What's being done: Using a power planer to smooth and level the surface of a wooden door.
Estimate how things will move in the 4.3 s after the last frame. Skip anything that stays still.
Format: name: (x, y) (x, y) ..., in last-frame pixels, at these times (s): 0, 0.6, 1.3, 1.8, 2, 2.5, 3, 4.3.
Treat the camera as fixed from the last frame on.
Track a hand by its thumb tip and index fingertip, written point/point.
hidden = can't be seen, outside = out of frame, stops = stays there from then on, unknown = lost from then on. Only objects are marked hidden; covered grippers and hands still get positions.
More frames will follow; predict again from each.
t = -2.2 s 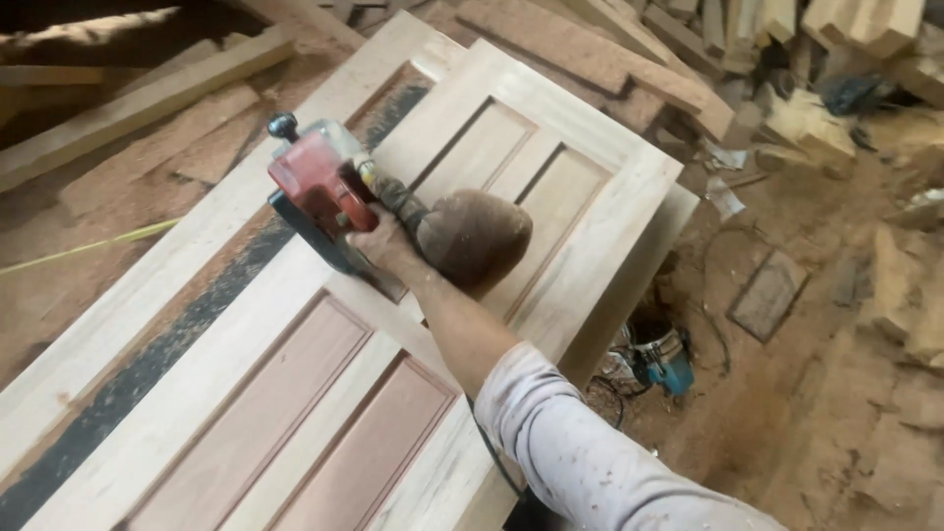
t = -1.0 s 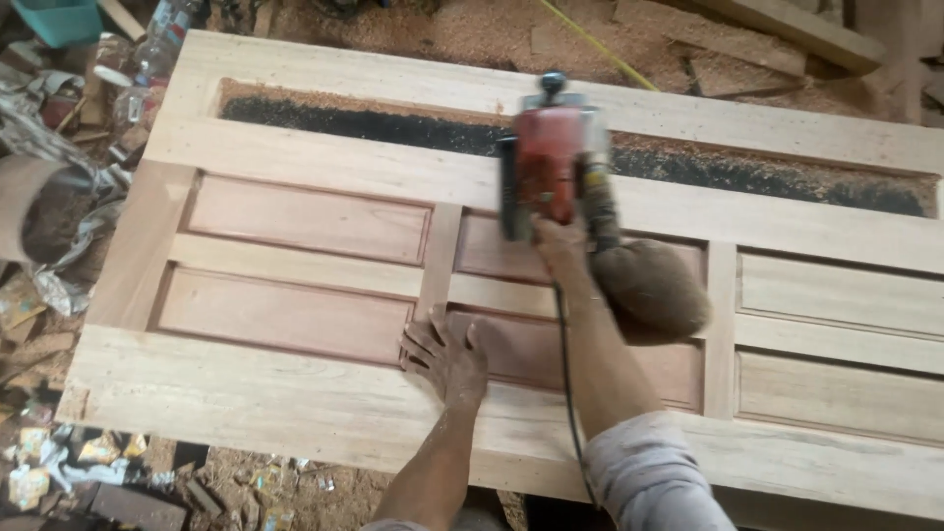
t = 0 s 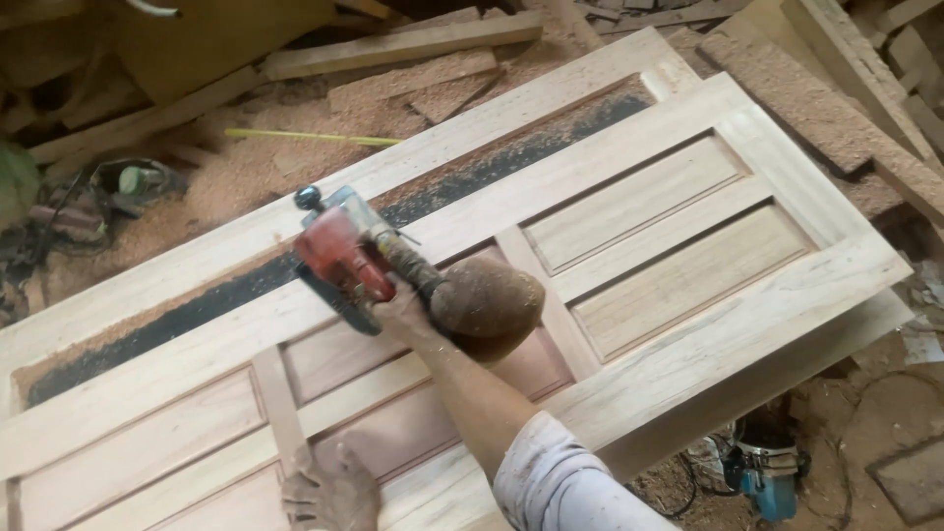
red power planer with dust bag: (351, 263) (606, 125) (763, 60) (631, 121) (547, 164) (532, 161) (677, 83) (926, 195)
left hand: (338, 442)/(297, 456) (510, 295)/(478, 294) (521, 282)/(484, 282) (515, 286)/(476, 289) (512, 291)/(474, 292) (522, 278)/(483, 285) (525, 277)/(485, 284) (540, 254)/(502, 261)
right hand: (368, 302)/(384, 275) (601, 162)/(612, 149) (741, 100)/(760, 91) (613, 173)/(633, 157) (555, 209)/(563, 202) (554, 208)/(551, 200) (670, 128)/(674, 123) (867, 227)/(880, 241)

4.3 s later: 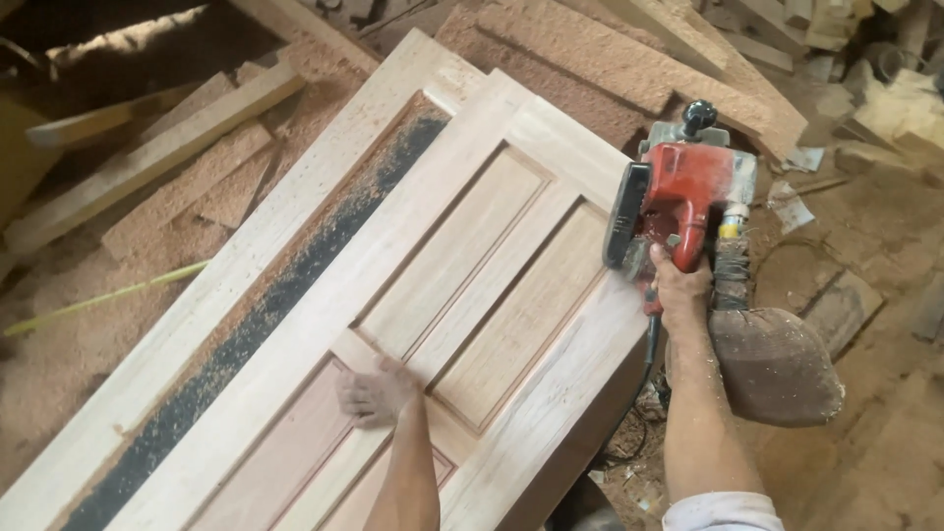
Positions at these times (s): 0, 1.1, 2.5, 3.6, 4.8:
red power planer with dust bag: (687, 198) (460, 93) (641, 178) (396, 224) (477, 114)
left hand: (377, 362)/(344, 381) (379, 341)/(337, 374) (380, 351)/(338, 376) (378, 361)/(345, 373) (377, 366)/(346, 369)
right hand: (648, 246)/(666, 251) (458, 142)/(474, 133) (621, 230)/(639, 225) (420, 278)/(430, 254) (487, 169)/(504, 149)

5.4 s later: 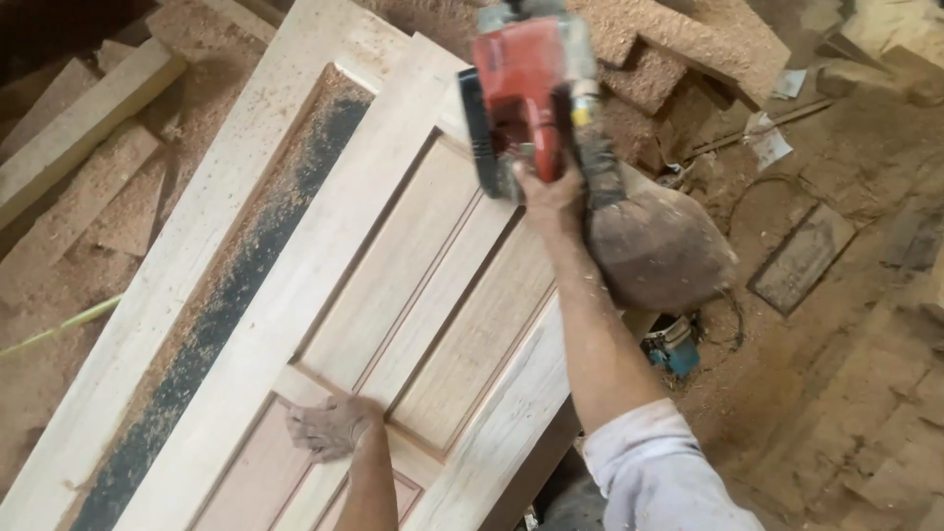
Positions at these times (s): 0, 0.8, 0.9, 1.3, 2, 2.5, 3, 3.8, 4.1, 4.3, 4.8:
red power planer with dust bag: (534, 94) (642, 187) (611, 175) (511, 219) (346, 457) (385, 398) (502, 210) (645, 291) (566, 413) (504, 502) outside
left hand: (321, 404)/(291, 410) (326, 408)/(292, 415) (329, 407)/(298, 415) (323, 412)/(295, 420) (326, 495)/(277, 489) (354, 453)/(307, 439) (485, 412)/(441, 405) (483, 435)/(446, 418) outside outside outside
right hand: (517, 166)/(543, 145) (614, 256)/(635, 246) (596, 247)/(615, 233) (519, 283)/(529, 253) (410, 487)/(405, 461) (431, 431)/(427, 404) (519, 271)/(527, 246) (649, 334)/(663, 322) (584, 475)/(590, 448) outside outside

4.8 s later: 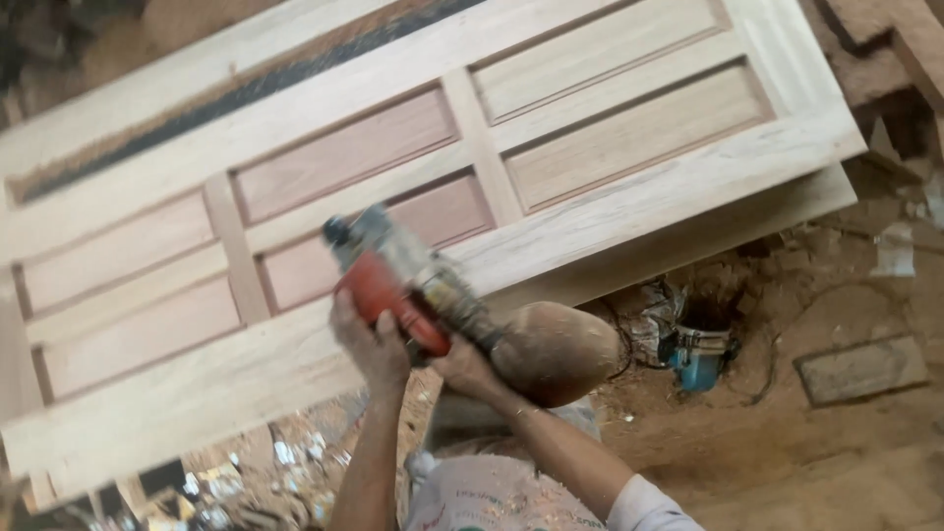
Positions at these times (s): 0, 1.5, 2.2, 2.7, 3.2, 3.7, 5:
red power planer with dust bag: (395, 292) (853, 97) (663, 169) (642, 169) (869, 82) (914, 114) (497, 244)
left hand: (389, 311)/(345, 290) (828, 85)/(831, 42) (657, 166)/(648, 119) (633, 177)/(626, 131) (853, 67)/(842, 26) (894, 58)/(853, 69) (481, 259)/(459, 218)
right hand: (420, 356)/(427, 332) (802, 157)/(814, 145) (629, 231)/(638, 220) (615, 241)/(634, 230) (823, 138)/(829, 134) (886, 130)/(903, 126) (482, 311)/(513, 276)

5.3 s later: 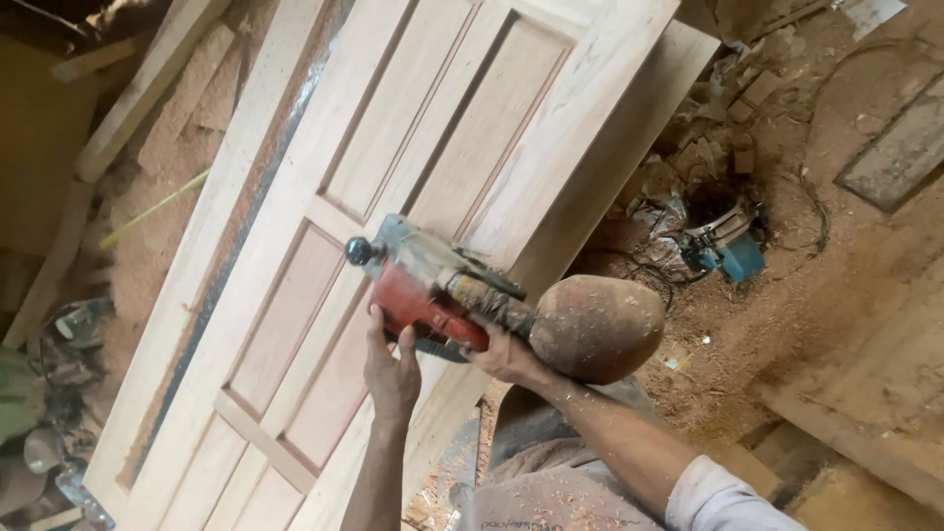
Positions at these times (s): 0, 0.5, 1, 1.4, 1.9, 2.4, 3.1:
red power planer with dust bag: (425, 295) (551, 100) outside (601, 79) (460, 319) (415, 371) (562, 120)
left hand: (410, 327)/(376, 302) (518, 150)/(482, 114) (451, 282)/(429, 270) (424, 335)/(400, 327) (413, 374)/(378, 360) (393, 395)/(362, 389) (463, 276)/(426, 269)
right hand: (460, 356)/(470, 317) (571, 175)/(600, 143) (674, 40)/(685, 15) (612, 155)/(622, 123) (495, 373)/(503, 349) (468, 419)/(465, 383) (586, 178)/(597, 132)

